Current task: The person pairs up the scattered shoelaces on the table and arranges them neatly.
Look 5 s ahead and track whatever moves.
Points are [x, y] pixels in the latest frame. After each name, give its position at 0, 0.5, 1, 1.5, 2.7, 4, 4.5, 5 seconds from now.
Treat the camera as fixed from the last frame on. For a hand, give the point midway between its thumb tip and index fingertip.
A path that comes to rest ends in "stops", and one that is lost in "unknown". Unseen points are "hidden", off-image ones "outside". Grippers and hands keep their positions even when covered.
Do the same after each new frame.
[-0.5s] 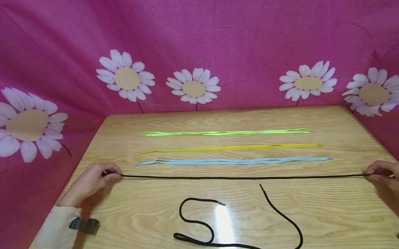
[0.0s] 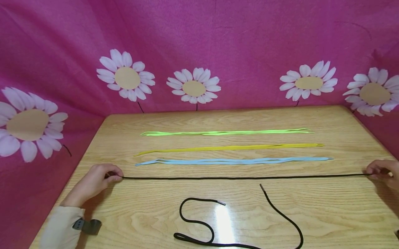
left hand: [129, 176] [129, 177] [130, 176] [136, 171] [218, 194] [218, 194] [202, 187] [150, 177]

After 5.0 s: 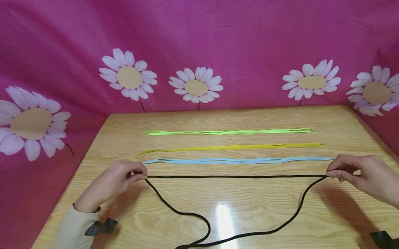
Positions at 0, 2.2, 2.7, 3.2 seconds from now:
black shoelace: [209, 244] [245, 180] stops
left hand: [152, 176] [110, 173] [112, 173] [113, 179]

